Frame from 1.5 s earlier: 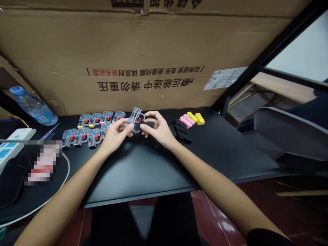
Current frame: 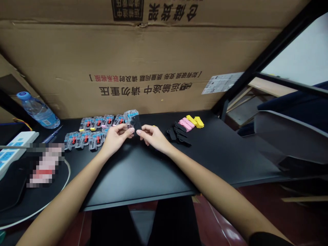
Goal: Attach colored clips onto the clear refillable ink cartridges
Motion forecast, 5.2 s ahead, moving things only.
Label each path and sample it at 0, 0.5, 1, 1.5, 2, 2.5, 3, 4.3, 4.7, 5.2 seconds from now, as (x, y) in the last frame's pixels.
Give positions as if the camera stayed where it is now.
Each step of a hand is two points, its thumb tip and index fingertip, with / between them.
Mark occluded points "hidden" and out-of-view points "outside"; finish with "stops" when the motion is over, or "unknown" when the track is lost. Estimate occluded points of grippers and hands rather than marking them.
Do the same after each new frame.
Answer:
clear cartridge with black clip attached: (133, 120) (137, 122) (136, 122) (139, 123) (133, 123) (130, 132) (133, 129) (134, 120) stops
clear cartridge with red and blue insides: (106, 133) (106, 133) (106, 133) (106, 133) (106, 133) (106, 133) (106, 133) (107, 135) (110, 136) (127, 143)
left hand: (136, 128)/(130, 134) (136, 129)/(131, 134) (140, 132)/(134, 136) (137, 129)/(133, 131) (134, 127)/(129, 124) (132, 133)/(128, 130) (127, 135)/(127, 133) (105, 123)/(105, 124) (109, 129)/(111, 130) (129, 135)/(129, 138)
right hand: (134, 132)/(141, 137) (147, 118)/(148, 124) (137, 131)/(142, 137) (149, 117)/(151, 123) (137, 133)/(138, 123) (136, 139)/(133, 136) (137, 142)/(131, 138) (136, 140)/(133, 138) (163, 115)/(163, 121) (162, 125)/(152, 126)

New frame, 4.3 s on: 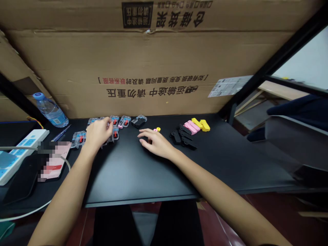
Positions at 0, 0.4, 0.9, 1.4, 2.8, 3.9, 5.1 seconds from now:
clear cartridge with red and blue insides: (113, 135) (115, 136) (133, 143) (133, 142) (127, 138) (124, 135) (124, 135)
black plastic clip: hidden hidden hidden hidden (154, 143) (154, 140) (159, 139)
left hand: (111, 123)/(111, 125) (115, 129)/(116, 131) (134, 135)/(134, 138) (135, 151)/(137, 136) (132, 140)/(131, 134) (148, 132)/(148, 128) (140, 127)/(141, 130)
right hand: (141, 141)/(137, 139) (168, 117)/(168, 123) (167, 127)/(157, 127) (178, 121)/(170, 122) (147, 133)/(146, 131) (149, 144)/(160, 143) (150, 137)/(160, 136)

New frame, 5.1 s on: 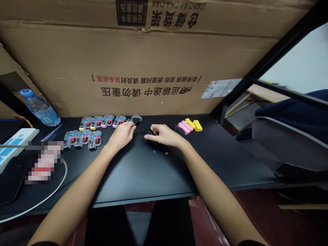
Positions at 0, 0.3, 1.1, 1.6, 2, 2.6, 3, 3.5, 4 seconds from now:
black plastic clip: (153, 139) (149, 130) (149, 131) (149, 130) (148, 130) (145, 130) (148, 127) (155, 122) (153, 123)
left hand: (134, 127)/(135, 130) (140, 127)/(140, 127) (137, 133)/(141, 134) (141, 134)/(144, 134) (143, 132)/(141, 138) (141, 132)/(136, 141) (141, 131)/(139, 137) (140, 136)/(142, 134) (141, 135)/(143, 134)
right hand: (144, 137)/(154, 135) (146, 121)/(145, 128) (144, 122)/(142, 128) (144, 121)/(142, 125) (144, 124)/(139, 126) (141, 128)/(139, 127) (146, 121)/(145, 123) (154, 113)/(152, 119) (151, 115)/(150, 119)

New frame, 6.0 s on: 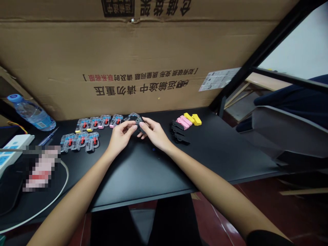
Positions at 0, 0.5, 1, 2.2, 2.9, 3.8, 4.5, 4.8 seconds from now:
clear cartridge with red and blue insides: hidden hidden hidden hidden hidden hidden (117, 135) (121, 129)
left hand: (138, 126)/(137, 124) (136, 124)/(136, 122) (137, 124)/(136, 125) (140, 126)/(133, 133) (139, 128)/(132, 127) (125, 117)/(127, 131) (123, 132)/(114, 131) (128, 132)/(124, 128)

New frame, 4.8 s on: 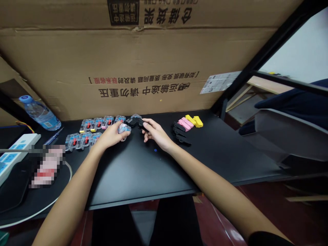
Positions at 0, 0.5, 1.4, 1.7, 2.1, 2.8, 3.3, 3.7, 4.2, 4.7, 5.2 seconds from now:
clear cartridge with red and blue insides: (124, 130) (130, 124) (129, 126) (130, 126) (132, 127) (133, 129) (133, 131) (133, 124) (132, 119) (135, 122) (134, 123)
black plastic clip: (144, 126) (145, 123) (141, 127) (142, 127) (145, 128) (145, 131) (144, 133) (143, 127) stops
left hand: (130, 132)/(127, 129) (134, 125)/(133, 116) (136, 128)/(135, 117) (135, 126)/(135, 118) (138, 126)/(136, 117) (138, 128)/(138, 120) (134, 131)/(137, 121) (130, 118)/(136, 126) (136, 123)/(134, 129) (130, 124)/(129, 111) (134, 123)/(134, 129)
right hand: (142, 123)/(140, 120) (143, 123)/(140, 117) (140, 129)/(135, 118) (138, 133)/(136, 118) (141, 131)/(139, 123) (141, 134)/(137, 123) (140, 135)/(134, 127) (141, 126)/(140, 126) (145, 121)/(143, 121) (147, 119)/(150, 124) (145, 119)/(145, 122)

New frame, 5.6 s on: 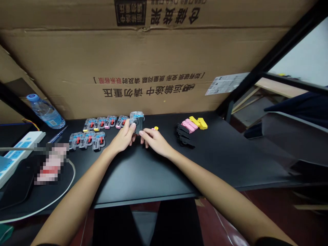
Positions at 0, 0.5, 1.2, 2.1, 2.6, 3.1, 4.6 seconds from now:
clear cartridge with red and blue insides: (136, 120) (141, 118) (147, 114) (147, 118) stops
black plastic clip: (140, 126) (150, 118) (152, 119) (152, 119) (153, 119) (150, 119) (150, 119)
left hand: (136, 123)/(135, 128) (138, 124)/(134, 132) (138, 131)/(138, 126) (142, 138)/(141, 126) (142, 139)/(141, 127) (140, 138)/(140, 129) (136, 134)/(136, 134)
right hand: (138, 131)/(142, 140) (155, 114)/(156, 123) (151, 118)/(151, 127) (155, 118)/(158, 117) (153, 120)/(155, 119) (154, 120)/(152, 122) (148, 133)/(156, 142)

